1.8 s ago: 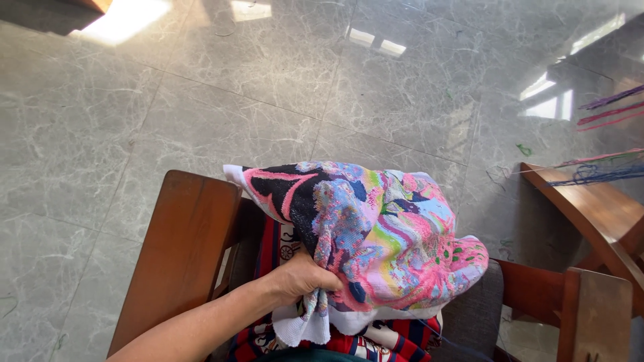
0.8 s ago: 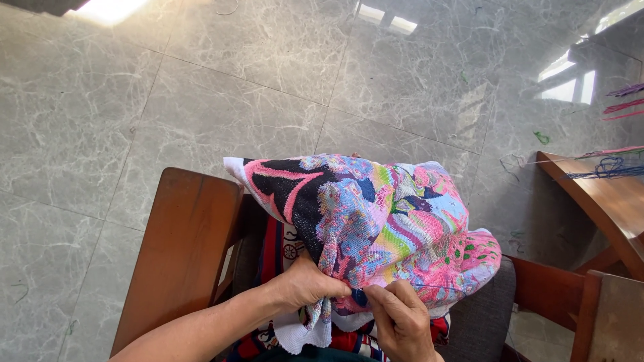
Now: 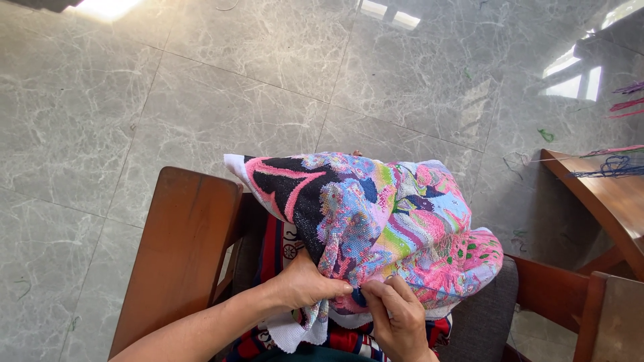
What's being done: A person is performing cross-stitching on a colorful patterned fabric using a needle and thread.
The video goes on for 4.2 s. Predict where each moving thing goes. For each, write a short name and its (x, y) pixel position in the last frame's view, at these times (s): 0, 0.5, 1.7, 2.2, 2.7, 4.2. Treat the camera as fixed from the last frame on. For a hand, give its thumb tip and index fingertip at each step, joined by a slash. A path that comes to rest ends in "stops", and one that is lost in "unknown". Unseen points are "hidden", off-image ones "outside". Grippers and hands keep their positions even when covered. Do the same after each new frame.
colorful cross-stitch fabric: (371, 232) (371, 234) (364, 244) (365, 238) stops
left hand: (353, 285)/(352, 260) (354, 286)/(358, 269) (353, 300)/(357, 272) (342, 287)/(344, 270) (341, 285)/(344, 267) (340, 289)/(336, 276)

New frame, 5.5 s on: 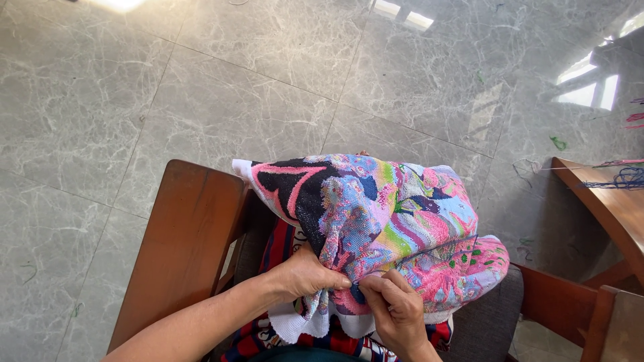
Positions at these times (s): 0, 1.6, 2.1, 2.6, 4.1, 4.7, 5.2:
colorful cross-stitch fabric: (376, 234) (368, 247) (368, 245) (370, 244) (372, 237) stops
needle with dark blue thread: (358, 283) hidden hidden (398, 299) (357, 288) stops
left hand: (350, 284)/(352, 271) (349, 299)/(363, 262) (349, 301)/(357, 274) (352, 298)/(355, 259) (349, 290)/(350, 268) (355, 289)/(362, 271) (354, 290)/(361, 267)

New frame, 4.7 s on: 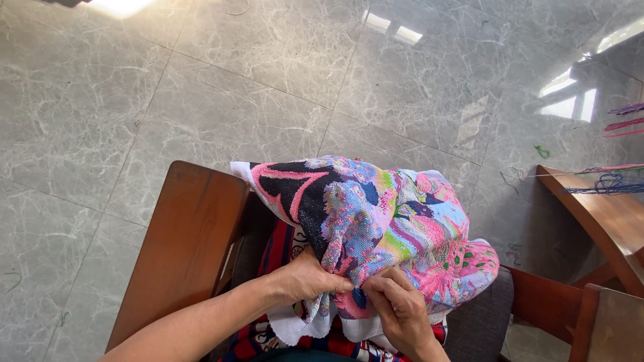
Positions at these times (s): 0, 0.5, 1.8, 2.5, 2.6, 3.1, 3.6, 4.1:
needle with dark blue thread: (360, 287) (361, 288) (482, 279) (511, 262) (514, 260) (359, 287) stops
left hand: (356, 287)/(362, 269) (355, 287)/(361, 266) (345, 289)/(356, 265) (344, 286)/(351, 269) (344, 286)/(352, 266) (352, 286)/(356, 262) (351, 286)/(355, 256) (352, 286)/(356, 267)
right hand: (369, 289)/(364, 287) (369, 290)/(364, 287) (499, 299)/(505, 276) unknown

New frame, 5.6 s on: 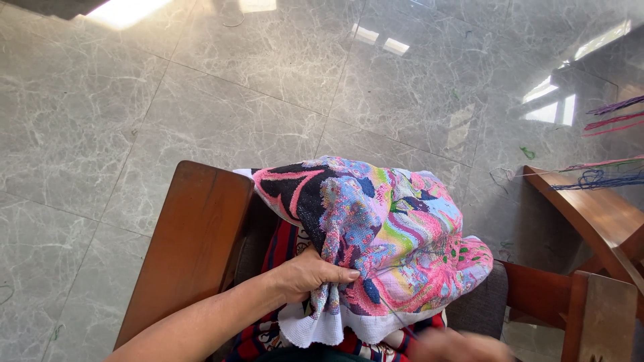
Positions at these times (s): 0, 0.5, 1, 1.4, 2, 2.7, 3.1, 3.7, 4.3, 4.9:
left hand: (358, 278)/(365, 262) (355, 276)/(358, 245) (354, 284)/(361, 256) (354, 281)/(358, 267) (355, 280)/(361, 263) (346, 286)/(342, 279) (347, 288)/(344, 277) (362, 279)/(365, 258) (359, 283)/(365, 254) (360, 288)/(366, 264)

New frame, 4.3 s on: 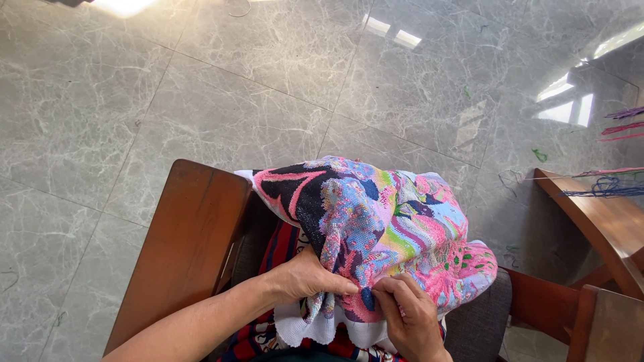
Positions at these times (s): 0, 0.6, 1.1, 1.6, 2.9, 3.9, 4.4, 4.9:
needle with dark blue thread: (369, 290) (354, 286) (445, 276) (555, 263) (355, 281) (358, 283) (360, 285) (364, 291)
left hand: (357, 290)/(365, 259) (357, 296)/(365, 270) (345, 289)/(357, 266) (348, 287)/(357, 257) (347, 283)/(344, 251) (352, 284)/(357, 261) (356, 285)/(361, 262) (353, 298)/(364, 268)
right hand: (376, 290)/(375, 289) (361, 290)/(359, 285) unknown

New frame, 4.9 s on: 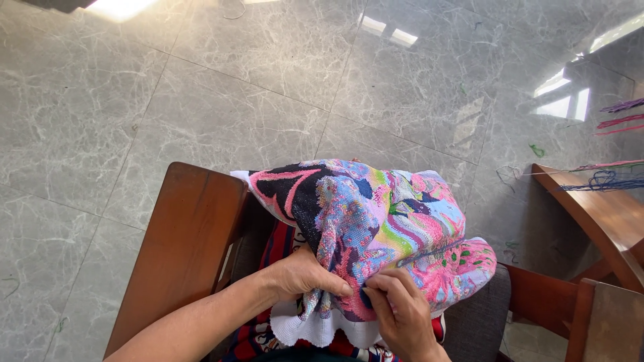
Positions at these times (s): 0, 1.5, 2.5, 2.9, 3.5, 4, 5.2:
colorful cross-stitch fabric: (368, 238) (365, 255) (369, 235) stops
left hand: (351, 294)/(361, 265) (344, 298)/(351, 276) (346, 288)/(347, 273) (341, 288)/(337, 273) (342, 283)/(339, 272) (338, 284)/(327, 273) (337, 284)/(323, 272)

